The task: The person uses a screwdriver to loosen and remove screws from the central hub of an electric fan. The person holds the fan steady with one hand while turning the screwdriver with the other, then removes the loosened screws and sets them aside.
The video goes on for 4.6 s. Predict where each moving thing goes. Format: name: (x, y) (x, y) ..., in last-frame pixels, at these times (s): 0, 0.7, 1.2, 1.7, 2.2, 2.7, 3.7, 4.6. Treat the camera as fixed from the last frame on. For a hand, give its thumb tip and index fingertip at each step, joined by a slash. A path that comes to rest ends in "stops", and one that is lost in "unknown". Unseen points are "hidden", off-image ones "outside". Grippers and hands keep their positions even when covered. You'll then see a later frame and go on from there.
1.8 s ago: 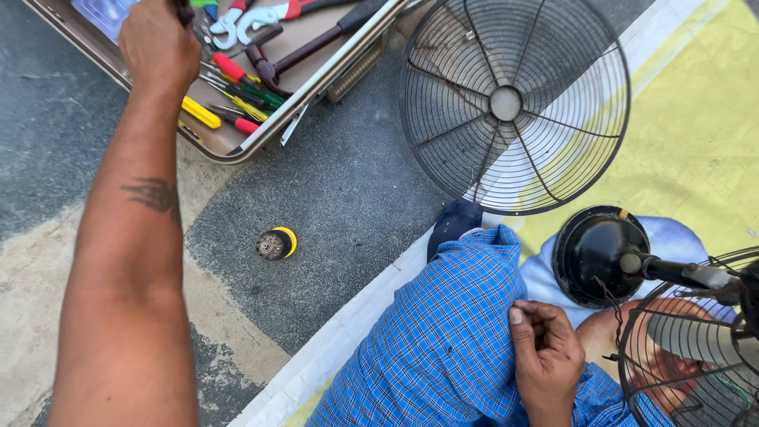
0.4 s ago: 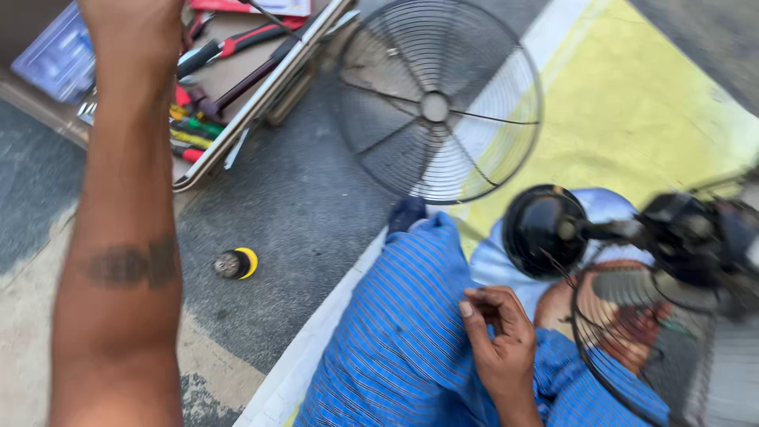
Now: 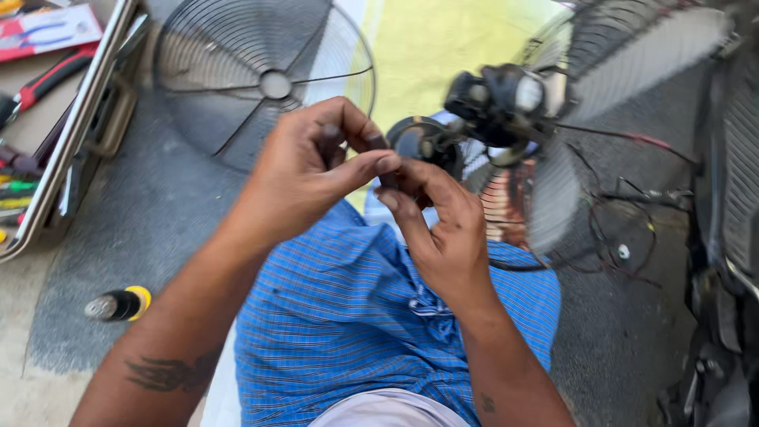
black table fan with wire cage: (516, 107) (516, 107) (516, 107) (516, 107) (516, 107) (537, 108) (540, 105) (532, 100)
brown-handled screwdriver: (382, 160) (525, 177) (535, 173) (530, 165) (541, 155) (583, 151) (542, 159) (541, 160)
brown-handled screwdriver: (330, 142) (483, 178) (497, 176) (507, 174) hidden hidden hidden hidden
left hand: (395, 158)/(382, 148) (492, 141)/(514, 114) (510, 133)/(530, 105) (523, 142)/(522, 118) (488, 100)/(505, 81) (494, 130)/(500, 76) (500, 129)/(506, 103) (501, 131)/(498, 74)
right hand: (394, 198)/(394, 174) (538, 179)/(547, 138) (545, 174)/(562, 128) (525, 178)/(562, 141) (550, 146)/(561, 149) (574, 159)/(606, 154) (533, 177)/(545, 164) (526, 176)/(550, 154)

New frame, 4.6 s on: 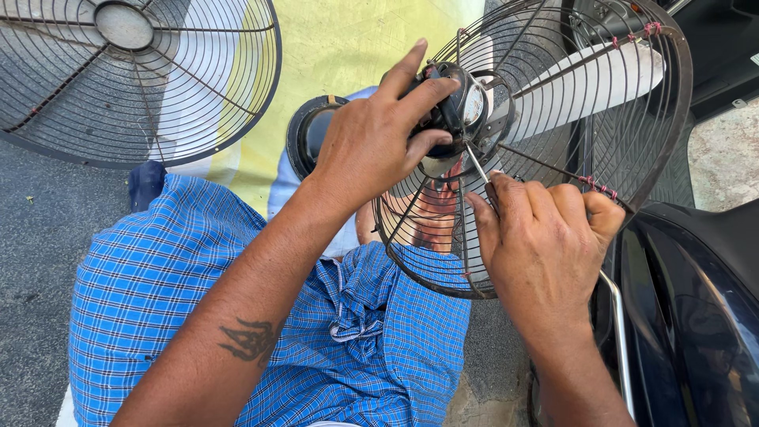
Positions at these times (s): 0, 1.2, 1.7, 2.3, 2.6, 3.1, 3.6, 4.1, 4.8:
brown-handled screwdriver: (487, 185) (486, 192) (489, 193) (494, 203) (490, 204) (495, 208) (496, 206) (499, 208) (505, 211)
left hand: (444, 143)/(450, 83) (467, 192)/(476, 180) (465, 190)/(474, 174) (469, 215)/(499, 185) (473, 223)/(494, 194) (486, 219)/(501, 198) (489, 220)/(501, 197) (489, 232)/(506, 209) (494, 214)/(506, 195)
right hand: (472, 200)/(496, 180) (476, 205)/(495, 194) (477, 234)/(524, 256) (485, 216)/(522, 253) (484, 226)/(516, 257) (491, 232)/(521, 257) (489, 236)/(523, 242) (501, 233)/(526, 254) (500, 230)/(528, 231)

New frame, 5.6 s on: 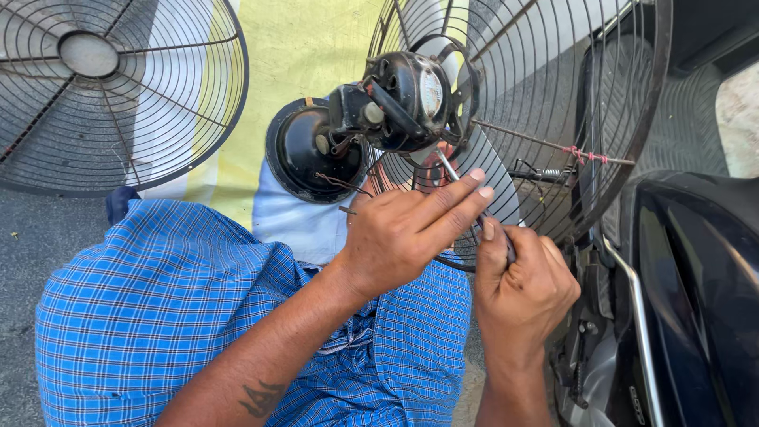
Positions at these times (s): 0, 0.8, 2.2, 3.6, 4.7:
brown-handled screwdriver: (477, 208) (466, 197) (468, 186) (458, 171) (458, 164)
left hand: (459, 222)/(483, 187) (448, 207)/(471, 172) (405, 132)/(410, 120) (405, 133)/(411, 110) (424, 153)/(433, 147)
right hand: (489, 221)/(498, 231) (469, 205)/(481, 222) (465, 190)/(474, 192) (450, 190)/(462, 168) (453, 187)/(466, 166)

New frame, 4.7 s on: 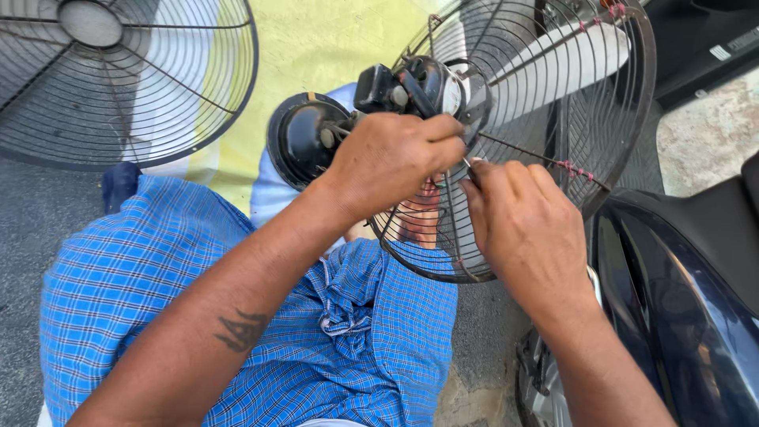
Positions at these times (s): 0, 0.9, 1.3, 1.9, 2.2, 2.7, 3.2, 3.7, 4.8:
brown-handled screwdriver: (471, 170) (460, 162) (461, 163) (464, 168) (466, 164) (461, 164) (456, 160) (460, 165) (472, 182)
brown-handled screwdriver: hidden hidden (298, 182) (264, 186) (284, 198) stops
left hand: (439, 157)/(447, 152) (423, 159)/(426, 140) (405, 180)/(386, 164) (327, 154)/(321, 157) (377, 141)/(330, 100) (373, 130)/(411, 48) (373, 129)/(413, 47) (425, 151)/(438, 32) (429, 135)/(445, 108)
right hand: (465, 191)/(479, 172) (456, 183)/(473, 179) (458, 186)/(471, 178) (464, 189)/(474, 175) (464, 182)/(477, 172) (456, 183)/(469, 168) (480, 195)/(466, 159) (460, 183)/(467, 166) (467, 190)/(482, 183)

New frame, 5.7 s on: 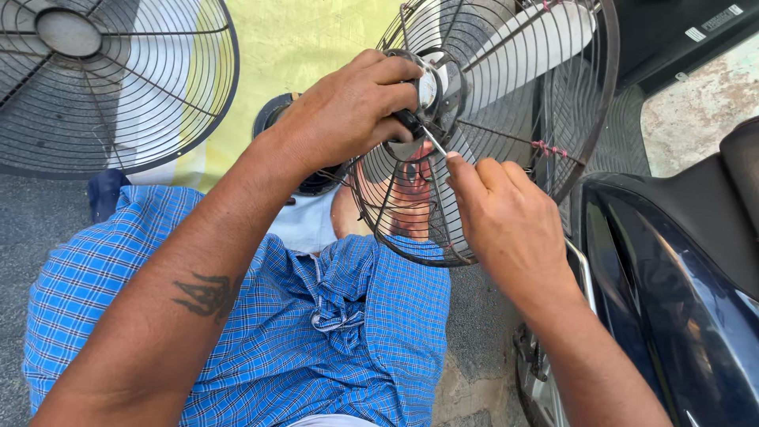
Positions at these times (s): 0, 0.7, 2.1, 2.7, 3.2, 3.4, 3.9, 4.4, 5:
brown-handled screwdriver: (447, 157) (447, 158) (454, 171) (456, 170) (455, 169) (455, 167) (455, 165) (448, 146) (472, 166)
left hand: (399, 138)/(405, 109) (406, 128)/(418, 79) (415, 134)/(420, 84) (433, 112)/(414, 48) (424, 96)/(405, 46) (425, 95)/(404, 45) (423, 92)/(404, 50) (420, 99)/(393, 68) (425, 121)/(397, 93)
right hand: (451, 186)/(455, 160) (453, 186)/(455, 160) (448, 185)/(464, 168) (455, 187)/(467, 175) (453, 183)/(467, 177) (452, 183)/(466, 175) (452, 175)/(470, 173) (447, 167)/(464, 162) (470, 182)/(476, 168)

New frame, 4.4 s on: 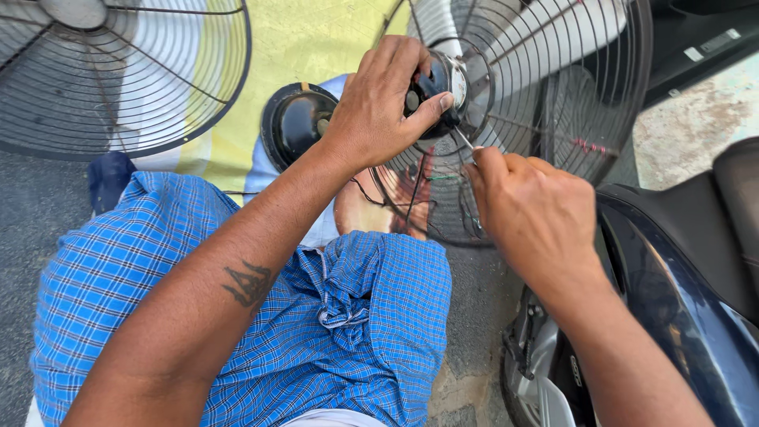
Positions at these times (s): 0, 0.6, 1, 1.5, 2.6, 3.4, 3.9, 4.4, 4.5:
black table fan with wire cage: (453, 88) (461, 96) (463, 105) (460, 106) (454, 94) (451, 90) (454, 89) (457, 101) (452, 99)
brown-handled screwdriver: (473, 151) (492, 172) (490, 189) (483, 173) (474, 159) (475, 153) (476, 148) (486, 168) (483, 168)
left hand: (447, 103)/(423, 70) (451, 124)/(424, 95) (477, 126)/(452, 93) (469, 123)/(435, 108) (459, 102)/(433, 99) (457, 101)/(436, 96) (457, 151)/(459, 139) (448, 150)/(458, 124) (438, 150)/(430, 103)
right hand: (470, 172)/(488, 168) (489, 188)/(496, 175) (488, 197)/(496, 191) (480, 198)/(487, 181) (475, 186)/(481, 165) (490, 180)/(488, 160) (483, 166)/(495, 167) (491, 167)/(490, 164) (489, 169)/(486, 168)

